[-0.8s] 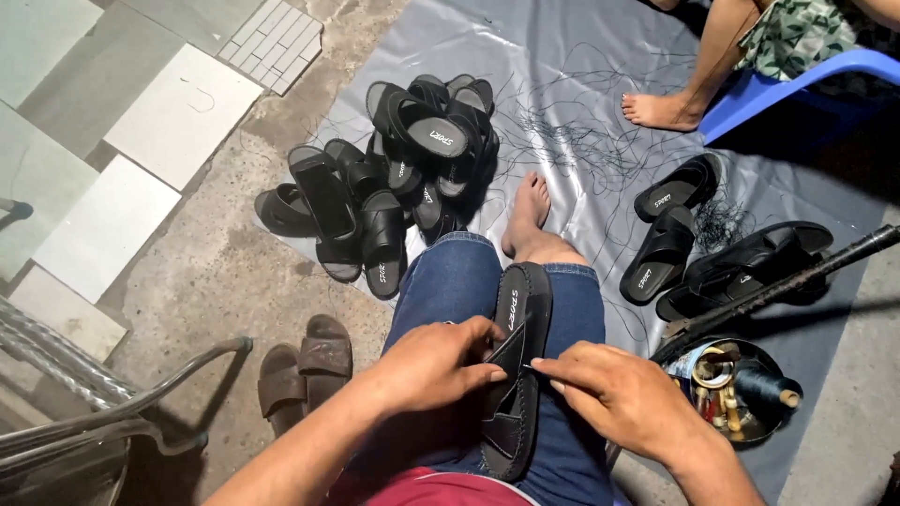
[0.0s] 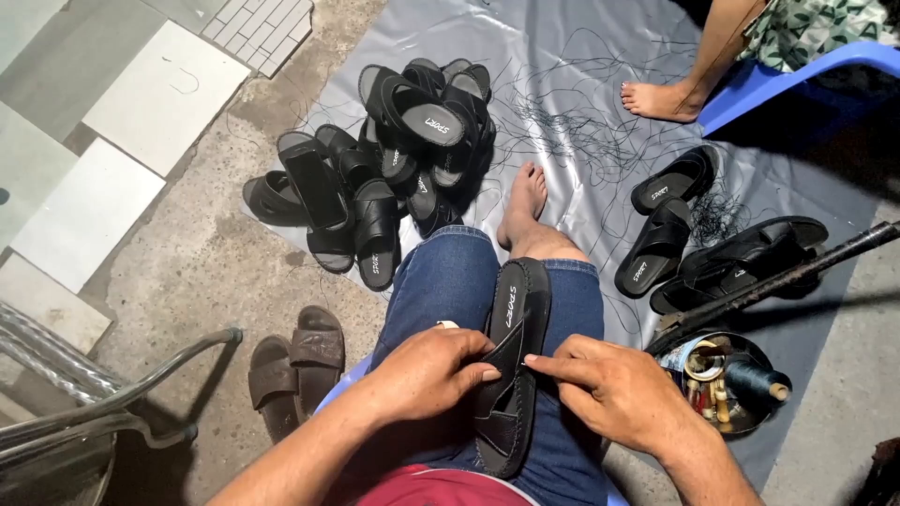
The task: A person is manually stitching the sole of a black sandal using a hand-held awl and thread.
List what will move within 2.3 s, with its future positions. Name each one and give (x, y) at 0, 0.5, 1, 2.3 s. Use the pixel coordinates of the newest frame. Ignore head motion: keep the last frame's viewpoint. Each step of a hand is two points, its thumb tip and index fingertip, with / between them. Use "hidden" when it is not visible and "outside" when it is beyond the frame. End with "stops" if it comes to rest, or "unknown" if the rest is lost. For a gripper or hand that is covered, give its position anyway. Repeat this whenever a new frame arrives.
left hand: (496, 373)/(489, 367) (528, 399)/(523, 383) (516, 406)/(529, 376) (498, 410)/(517, 381)
right hand: (566, 382)/(525, 362) (557, 392)/(536, 364) (559, 389)/(542, 366) (545, 378)/(526, 365)

